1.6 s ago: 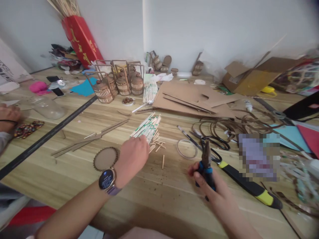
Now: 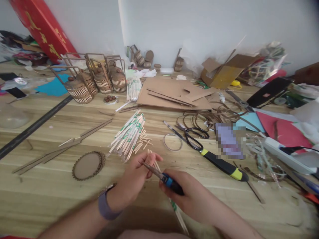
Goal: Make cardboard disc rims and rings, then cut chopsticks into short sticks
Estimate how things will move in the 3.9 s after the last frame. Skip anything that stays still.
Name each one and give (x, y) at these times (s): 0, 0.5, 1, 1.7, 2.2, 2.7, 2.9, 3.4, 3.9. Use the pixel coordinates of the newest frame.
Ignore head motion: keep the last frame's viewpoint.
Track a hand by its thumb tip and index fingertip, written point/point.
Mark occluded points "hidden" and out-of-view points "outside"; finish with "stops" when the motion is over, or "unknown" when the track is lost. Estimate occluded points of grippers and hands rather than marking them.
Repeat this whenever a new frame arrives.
blue-handled pliers: (165, 179) (189, 190) (286, 151) (167, 179) (182, 154) (182, 150) (181, 151) (167, 163) (178, 172)
wooden chopstick: (166, 188) (165, 169) (163, 172) (164, 179) (173, 154) (172, 151) (170, 150) (155, 143) (156, 143)
wooden chopstick: (165, 189) (166, 170) (164, 173) (163, 181) (162, 156) stops
green-printed clear chopstick wrapper: (175, 208) (229, 176) (263, 156) hidden hidden hidden hidden hidden hidden
left hand: (155, 152)/(159, 163) (141, 139)/(142, 145) (143, 140)/(144, 146) (152, 147)/(152, 158) (152, 150)/(153, 159) (171, 171)/(171, 178) (170, 166)/(168, 175) (162, 158)/(161, 166) (161, 160)/(163, 167)
right hand: (163, 185)/(167, 190) (193, 199)/(194, 204) (275, 153)/(287, 166) (167, 187)/(171, 194) (171, 159)/(172, 161) (167, 156)/(169, 157) (166, 158)/(169, 155) (159, 171)/(161, 159) (170, 181)/(169, 175)

